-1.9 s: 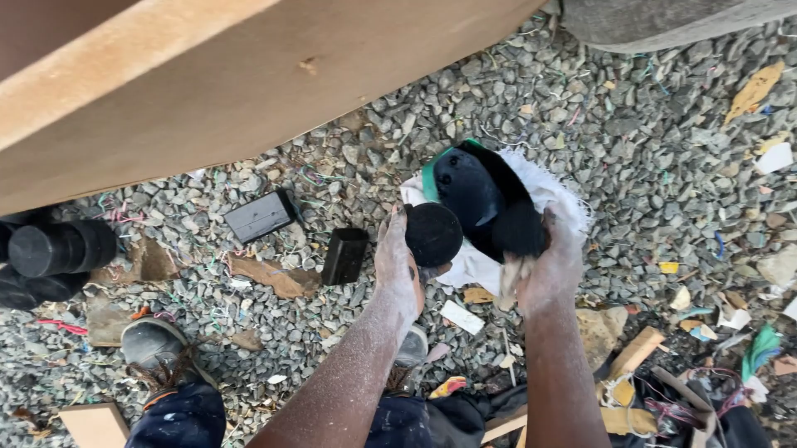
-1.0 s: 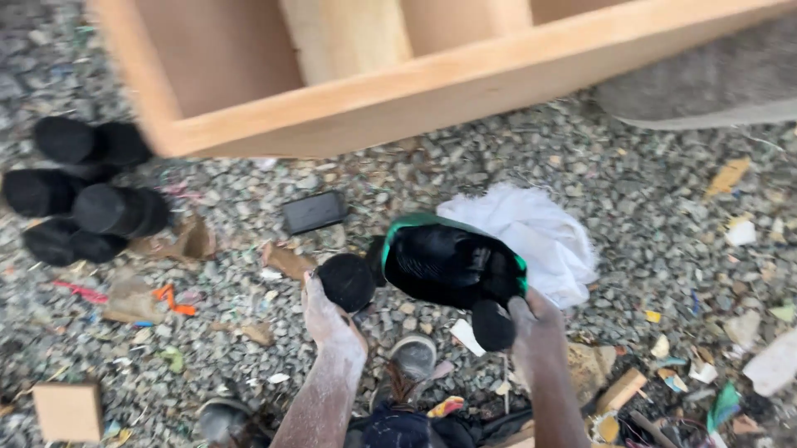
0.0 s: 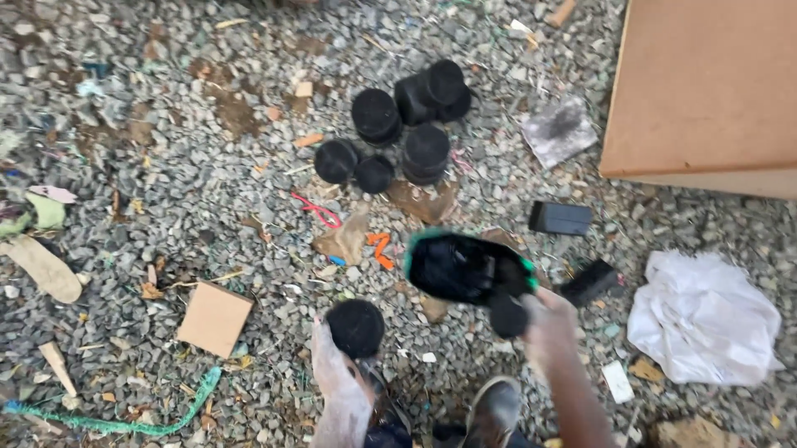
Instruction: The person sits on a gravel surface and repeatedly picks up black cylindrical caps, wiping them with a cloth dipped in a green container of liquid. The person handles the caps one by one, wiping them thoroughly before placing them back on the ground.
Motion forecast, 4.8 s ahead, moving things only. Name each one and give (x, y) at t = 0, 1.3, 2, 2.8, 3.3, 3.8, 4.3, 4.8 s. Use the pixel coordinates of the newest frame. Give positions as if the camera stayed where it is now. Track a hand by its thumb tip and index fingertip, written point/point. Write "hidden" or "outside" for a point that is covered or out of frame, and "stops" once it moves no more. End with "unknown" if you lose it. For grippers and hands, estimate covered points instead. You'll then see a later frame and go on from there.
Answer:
green container of black liquid: (468, 268) (472, 262) (462, 274) (447, 255) (488, 269) (460, 285) (471, 261) (461, 269)
black cylindrical cap: (354, 329) (387, 246) (401, 198) (405, 185) (413, 185) (416, 180) (422, 182) (428, 190)
black-stained wiping cloth: (509, 317) (519, 273) (512, 271) (505, 268) (550, 263) (512, 275) (529, 264) (468, 238)
left hand: (316, 323)/(320, 315) (361, 214)/(375, 219) (380, 170)/(374, 167) (378, 156)/(392, 153) (387, 153)/(399, 146) (390, 153)/(395, 151) (407, 155)/(415, 158) (429, 160)/(431, 173)
right hand: (520, 300)/(527, 314) (530, 259)/(514, 248) (515, 248)/(501, 230) (508, 252)/(490, 254) (547, 247)/(536, 249) (507, 261)/(490, 255) (534, 254)/(532, 248) (466, 250)/(471, 232)

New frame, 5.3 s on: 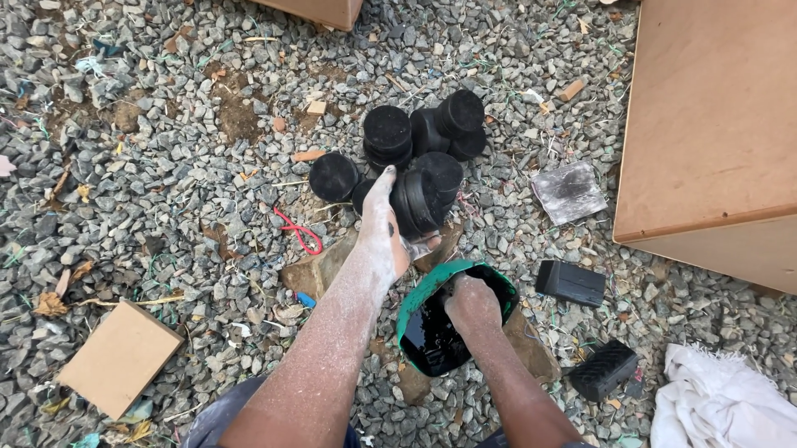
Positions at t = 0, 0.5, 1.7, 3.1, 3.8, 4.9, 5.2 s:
black cylindrical cap: (416, 204) (419, 206) (416, 200) (462, 242) (471, 242) (497, 250) (485, 225)
black-stained wiping cloth: (447, 296) (449, 307) (455, 311) (499, 259) (482, 274) (536, 248) (493, 268)
left hand: (399, 162)/(417, 191) (417, 165)/(422, 184) (388, 166)/(416, 177) (457, 220)/(466, 224) (462, 219)/(471, 222) (443, 252)/(475, 239) (454, 229)/(471, 221)
right hand: (458, 301)/(460, 300) (453, 300)/(452, 316) (467, 321)/(464, 318) (507, 256)/(503, 255) (478, 264)/(476, 255) (550, 245)/(537, 238) (484, 265)/(488, 256)

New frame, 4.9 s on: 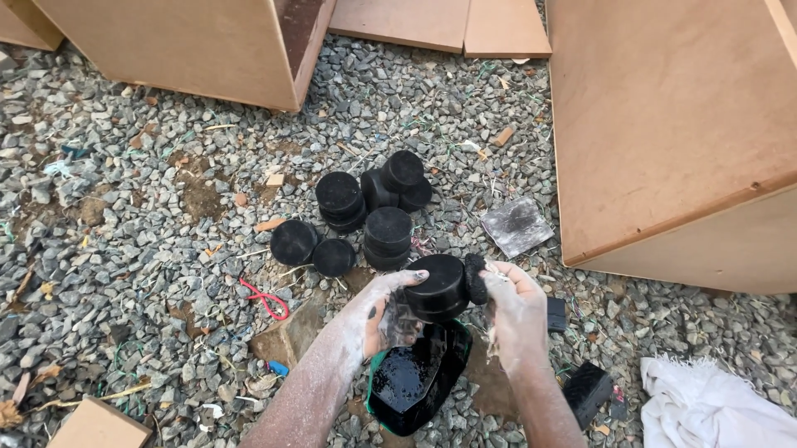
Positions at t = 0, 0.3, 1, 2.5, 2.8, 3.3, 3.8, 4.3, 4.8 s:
black cylindrical cap: (436, 287) (426, 265) (428, 282) (413, 271) (418, 278) (387, 263) (397, 266) (393, 260) (404, 280)
black-stained wiping cloth: (478, 280) (439, 304) (467, 286) (444, 306) (460, 281) (427, 310) (407, 345) (401, 355) (402, 374)
left hand: (385, 296)/(417, 279) (396, 273)/(417, 263) (427, 274)/(436, 289) (411, 267)/(418, 278) (412, 275)/(422, 283) (391, 273)/(395, 262) (398, 267)/(392, 274) (390, 258)/(384, 264) (402, 276)/(403, 277)
right hand: (489, 276)/(478, 270) (430, 302)/(433, 294) (471, 292)/(468, 290) (440, 295)/(434, 291) (469, 280)/(464, 276) (437, 306)/(429, 305) (416, 352)/(415, 353) (416, 357)/(412, 362) (406, 372)/(396, 373)

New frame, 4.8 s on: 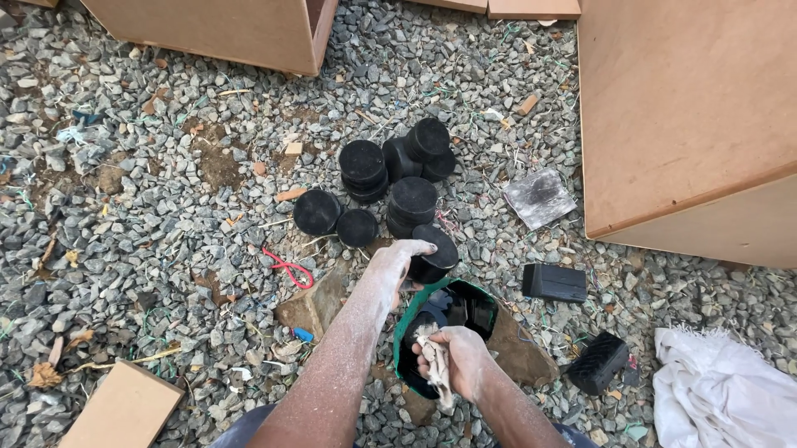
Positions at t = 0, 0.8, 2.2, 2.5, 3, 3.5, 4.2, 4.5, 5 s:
black cylindrical cap: (432, 253) (437, 245) (471, 282) (460, 259) (474, 262) (465, 257) (454, 248) stops
black-stained wiping cloth: (427, 343) (459, 310) (512, 278) (500, 274) (519, 258) (506, 264) (488, 276) stops
left hand: (432, 248)/(430, 249) (432, 239)/(430, 244) (424, 264)/(451, 263) (413, 263)/(450, 255) (468, 265)/(468, 265) (456, 248)/(464, 257) (446, 241)/(453, 252) (444, 248)/(448, 254) (435, 248)/(447, 246)
right hand: (431, 341)/(421, 342) (475, 309)/(457, 300) (517, 264)/(517, 270) (500, 277)/(501, 277) (524, 258)/(519, 259) (505, 272)/(505, 274) (490, 276)/(485, 270) (493, 272)/(494, 265) (486, 274)/(489, 277)

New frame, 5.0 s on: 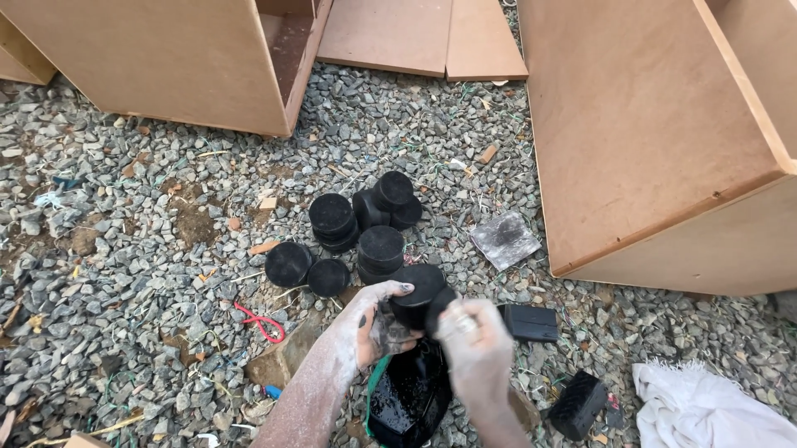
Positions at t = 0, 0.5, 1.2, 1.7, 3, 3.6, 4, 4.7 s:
black cylindrical cap: (417, 295) (426, 299) (422, 286) (436, 324) (421, 284) (458, 260) stops
black-stained wiping cloth: (446, 315) (471, 299) (434, 333) (476, 303) (498, 293) (496, 292) (429, 271) (428, 304)
black cylindrical cap: (380, 248) (380, 248) (380, 248) (380, 248) (380, 248) (380, 248) (380, 248) (401, 258)
left hand: (398, 293)/(411, 290) (428, 307)/(426, 311) (414, 281)/(413, 305) (432, 333)/(436, 339) (420, 286)/(415, 290) (438, 268)/(433, 289) (379, 246)/(352, 260) (403, 262)/(387, 237)
right hand: (448, 316)/(450, 319) (480, 299)/(472, 300) (423, 329)/(427, 324) (482, 295)/(478, 300) (509, 287)/(501, 290) (506, 287)/(497, 297) (437, 271)/(431, 270) (433, 299)/(429, 302)

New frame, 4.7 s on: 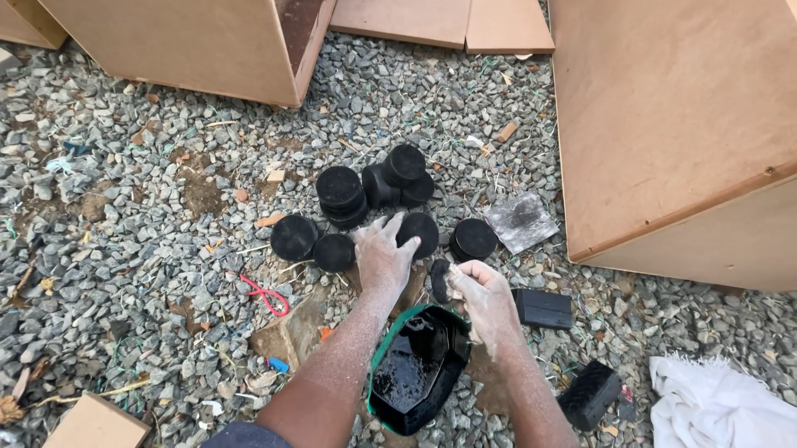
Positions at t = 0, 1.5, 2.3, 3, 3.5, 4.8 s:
black-stained wiping cloth: (443, 281) (408, 350) (406, 357) (410, 365) (413, 354) (419, 311)
black cylindrical cap: (416, 235) (368, 261) (369, 258) (372, 262) (385, 268) (416, 292)
left hand: (418, 238)/(401, 213) (307, 216)/(335, 243) (321, 220)/(363, 254) (327, 220)/(340, 275) (366, 235)/(364, 259) (405, 273)/(404, 281)
right hand: (449, 277)/(444, 280) (422, 345)/(421, 353) (414, 368)/(412, 368) (424, 366)/(426, 363) (414, 345)/(416, 362) (418, 308)/(416, 291)

